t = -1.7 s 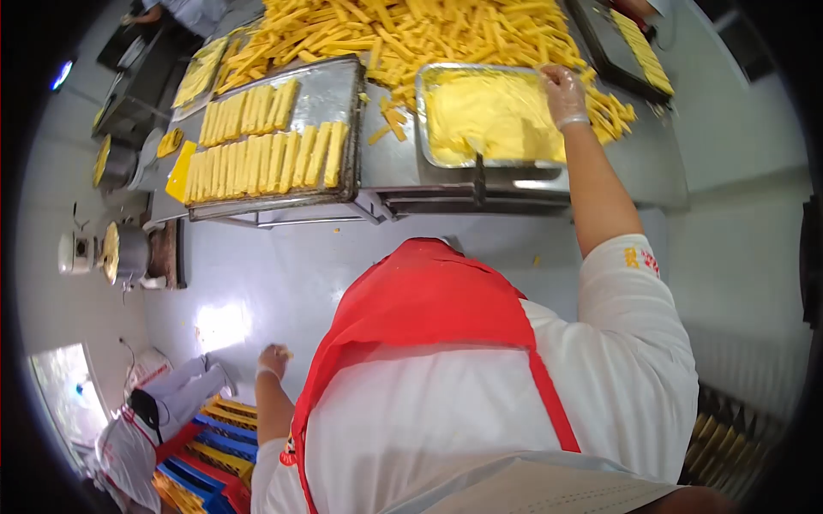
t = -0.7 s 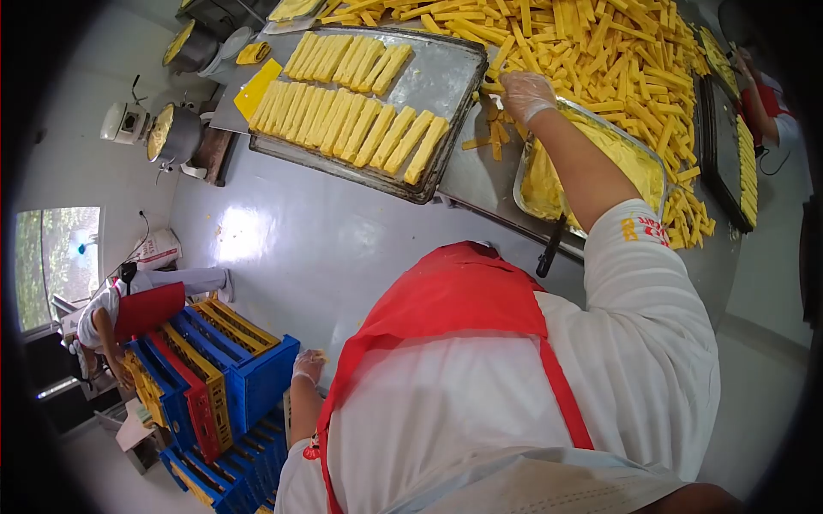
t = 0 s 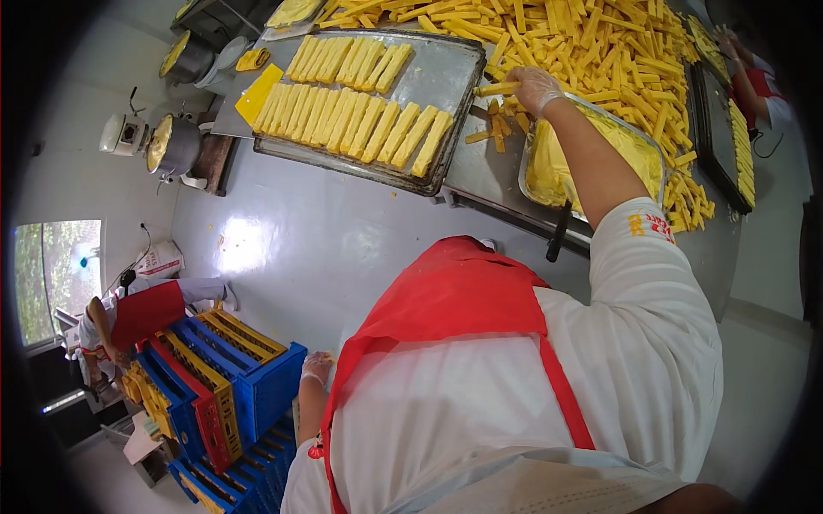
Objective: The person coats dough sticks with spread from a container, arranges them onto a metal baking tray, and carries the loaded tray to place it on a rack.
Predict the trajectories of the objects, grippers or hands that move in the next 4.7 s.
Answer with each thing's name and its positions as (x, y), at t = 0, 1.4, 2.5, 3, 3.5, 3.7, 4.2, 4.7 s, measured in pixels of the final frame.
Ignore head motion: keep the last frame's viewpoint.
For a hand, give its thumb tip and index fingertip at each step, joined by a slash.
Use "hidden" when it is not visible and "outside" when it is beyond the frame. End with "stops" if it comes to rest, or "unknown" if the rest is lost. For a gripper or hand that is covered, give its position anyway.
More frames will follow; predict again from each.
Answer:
black-handled spatula: (561, 227) hidden (614, 184) (603, 197) (608, 195) (609, 198) (600, 208) (589, 203)
yellow dough stick: (498, 89) (551, 168) (559, 179) (553, 182) (422, 56) (410, 60) hidden hidden
left hand: (332, 361)/(328, 355) (529, 216)/(532, 199) (534, 186)/(538, 173) (535, 182)/(533, 172) (424, 76)/(409, 75) (404, 76)/(393, 74) (464, 20)/(462, 18) (467, 16)/(472, 9)
right hand: (518, 88)/(511, 80) (551, 198)/(559, 185) (600, 176)/(603, 177) (597, 181)/(602, 184) (595, 182)/(602, 184) (596, 186)/(605, 187) (597, 191)/(600, 191) (580, 194)/(586, 192)

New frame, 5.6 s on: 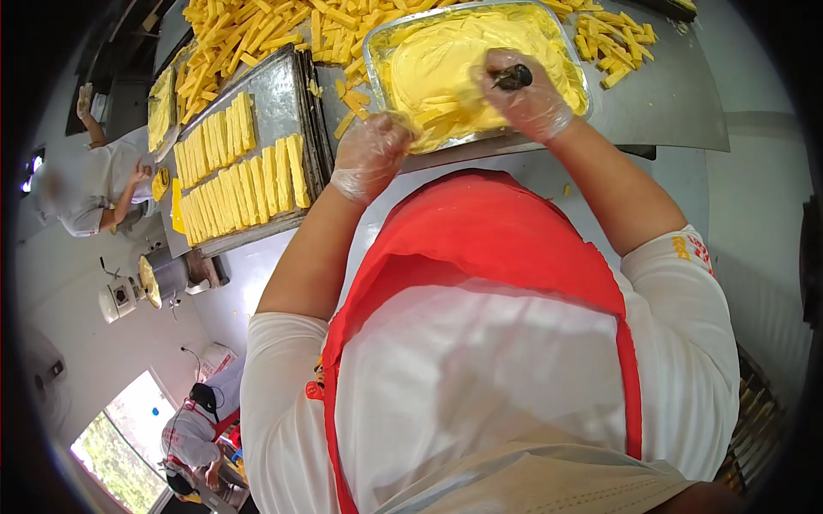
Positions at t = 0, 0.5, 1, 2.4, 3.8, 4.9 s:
black-handled spatula: (507, 80) (486, 105) (493, 95) (451, 103) (494, 90) (476, 107)
yellow dough stick: (435, 117) (430, 123) (253, 109) hidden (253, 113) (253, 113)
yellow dough stick: hidden hidden hidden (300, 14) (378, 113) (266, 102)
left hand: (399, 145)/(404, 133) (409, 144)/(397, 135) (252, 132)/(243, 138) (263, 17)/(256, 9) (352, 143)/(341, 137) (341, 47)/(335, 39)
right hand: (474, 79)/(489, 85) (463, 105)/(473, 104) (471, 92)/(480, 90) (434, 106)/(436, 99) (468, 94)/(479, 92) (461, 100)/(463, 97)

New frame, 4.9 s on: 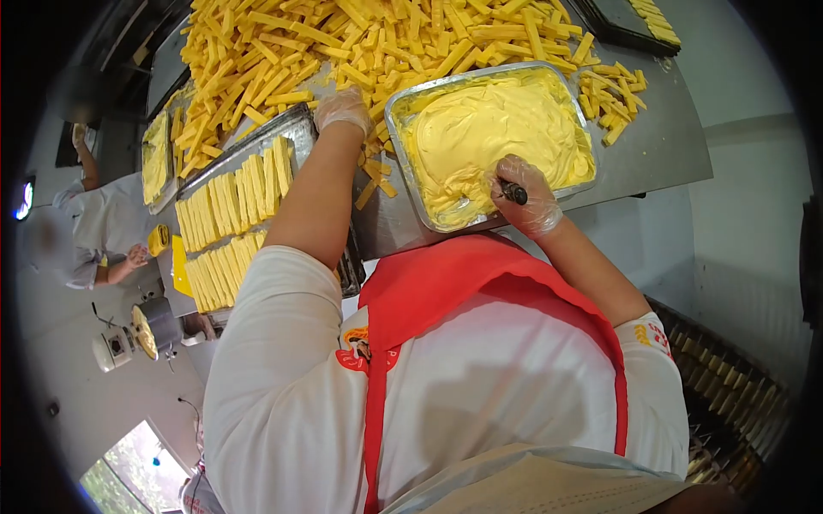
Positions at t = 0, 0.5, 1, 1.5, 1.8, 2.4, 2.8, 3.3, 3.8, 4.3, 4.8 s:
black-handled spatula: (511, 191) (508, 186) (509, 186) (512, 194) (507, 193) (505, 197) (511, 188) (524, 151) (535, 174) (537, 185) (540, 182)
yellow dough stick: hidden hidden (380, 49) (367, 58) (373, 79) (427, 177) (445, 203) (458, 204) (317, 167) (305, 166) (295, 165)
left hand: (360, 112)/(352, 102) (334, 44)/(318, 28) (365, 53)/(358, 39) (341, 53)/(329, 37) (347, 70)/(328, 52) (401, 199)/(396, 180) (423, 226)/(420, 215) (435, 233)/(430, 220) (332, 211)/(317, 207) (354, 128)/(343, 117) (309, 91)/(307, 84)
right hand: (496, 184)/(499, 181) (492, 183)/(496, 179) (492, 179)/(500, 178) (495, 188)/(501, 188) (493, 197)/(496, 189) (493, 199)/(495, 195) (489, 184)/(500, 184) (495, 157)/(506, 160) (511, 171)/(526, 174) (517, 179)/(524, 178) (518, 176)/(522, 174)

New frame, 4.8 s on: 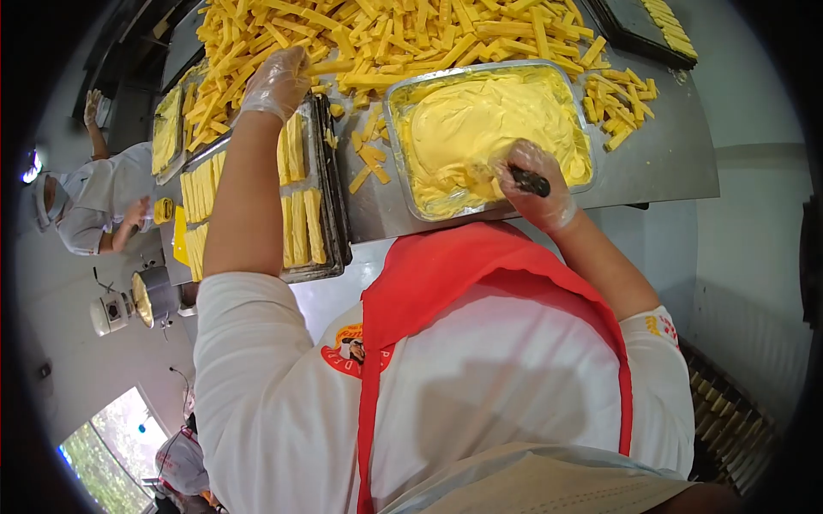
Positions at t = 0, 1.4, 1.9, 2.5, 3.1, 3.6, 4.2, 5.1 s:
black-handled spatula: (525, 179) (505, 154) (506, 195) (476, 229) stops
metal baking tray: (280, 188) (280, 188) (280, 188) (280, 188) (280, 188) (247, 209) (241, 208) (218, 219)
yellow dough stick: (258, 165) (258, 165) (258, 165) (258, 165) (258, 165) (258, 165) (254, 163) (232, 165)
yellow dough stick: (269, 159) (269, 159) (269, 159) (269, 159) (269, 159) (269, 159) (262, 162) (241, 163)
yellow dough stick: (283, 154) (283, 154) (283, 154) (283, 154) (283, 154) (283, 154) (275, 155) (253, 154)
yellow dough stick: (296, 146) (296, 146) (296, 146) (296, 146) (296, 146) (296, 146) (291, 147) (270, 143)
yellow dough stick: (327, 67) (440, 196) (318, 139) (303, 147) (303, 147) (303, 147) (298, 147) (276, 143)
left hand: (310, 77)/(308, 70) (417, 229)/(414, 222) (323, 185)/(309, 184) (286, 272)/(272, 259) (189, 320)/(185, 313) (183, 267)/(182, 259) (191, 261)/(192, 250) (172, 273)/(172, 261)
right hand: (502, 170)/(506, 169) (480, 163)/(487, 161) (488, 189)/(494, 188) (513, 237)/(488, 215) (378, 308)/(354, 304) (342, 261)/(329, 247) (315, 258)/(313, 240) (274, 253)/(270, 222)

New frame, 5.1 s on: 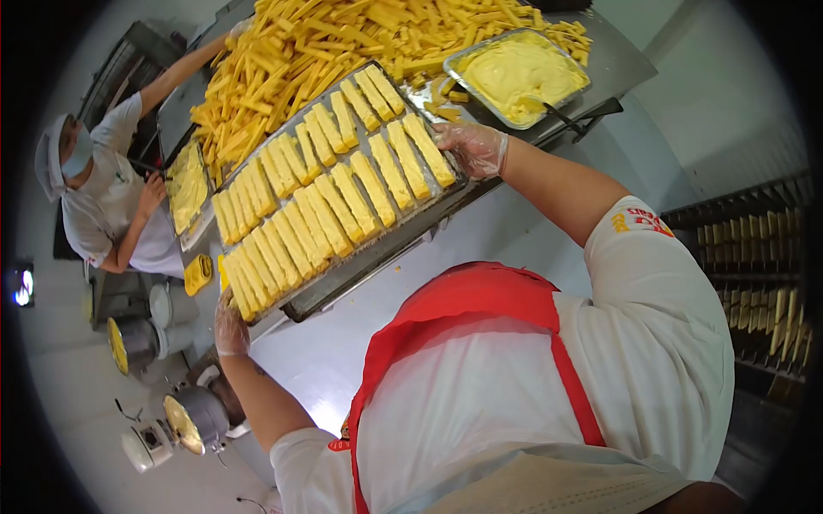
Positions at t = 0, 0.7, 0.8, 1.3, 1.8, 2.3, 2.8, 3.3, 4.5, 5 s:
metal baking tray: (324, 177) (386, 290) (380, 278) (466, 255) (531, 296) (541, 305) (551, 309) (549, 305) hidden hidden
yellow dough stick: (329, 127) (502, 165) (509, 234) (509, 331) hidden hidden hidden hidden hidden hidden
yellow dough stick: (343, 118) (541, 176) (555, 249) (520, 348) hidden hidden hidden hidden hidden hidden
yellow dough stick: (359, 105) (591, 181) (612, 260) (538, 366) hidden hidden hidden hidden hidden hidden
yellow dough stick: (373, 96) (624, 197) (644, 280) (545, 380) hidden hidden hidden hidden hidden hidden
yellow dough stick: (385, 90) (643, 216) (661, 299) (548, 391) hidden hidden hidden hidden hidden hidden
heap of yellow dough sticks: (334, 45) (334, 45) (334, 45) (334, 45) (334, 45) (334, 45) (334, 45) (334, 45) (334, 45) (203, 177)
left hand: (239, 303)/(238, 285) (186, 258)/(205, 222) (186, 233)/(198, 198) (187, 166)/(190, 147) (210, 151)/(214, 146) (243, 185)/(246, 181) (255, 212)/(258, 205) (276, 219)/(283, 215) (322, 310)/(324, 307) (333, 310)/(339, 309)
right hand: (438, 146)/(411, 137) (545, 476)/(546, 434) (461, 452)/(470, 410) (420, 370)/(448, 351) (474, 325)/(504, 325) (507, 294)/(525, 293) (527, 284)/(534, 283) (476, 234)/(477, 233) (213, 155)/(217, 153) (199, 130)/(206, 125)

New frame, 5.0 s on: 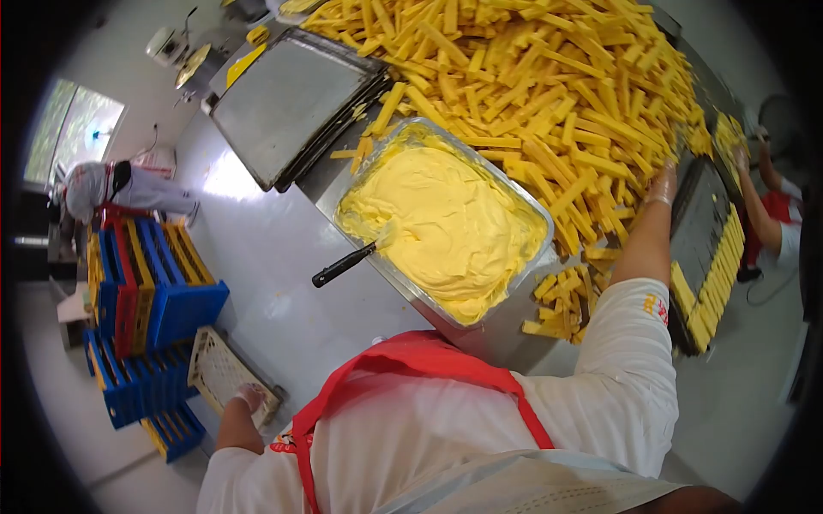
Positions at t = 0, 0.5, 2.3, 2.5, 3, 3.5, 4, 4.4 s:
black-handled spatula: (350, 261) (350, 261) (350, 261) (350, 261) (350, 261) (350, 261) (372, 263) (410, 271)
yellow dough stick: hidden hidden hidden hidden hidden (312, 44) (271, 14) (286, 210)
heap of yellow dough sticks: (553, 90) (529, 70) (433, 29) (417, 29) (315, 32) (295, 18) stops
left hand: (261, 396)/(264, 395) (259, 409)/(262, 404) (165, 357)/(169, 352) (166, 348)/(171, 346) (154, 142)/(161, 131) (303, 52)/(309, 37) (251, 16)/(256, 10) (264, 196)/(272, 183)
right hand: (670, 157)/(664, 162) (643, 120)/(627, 118) (565, 88)/(578, 70) (505, 35)/(529, 37) (349, 37)/(391, 28) (301, 304)/(312, 278) (312, 232)/(319, 241) (343, 242)/(356, 250)

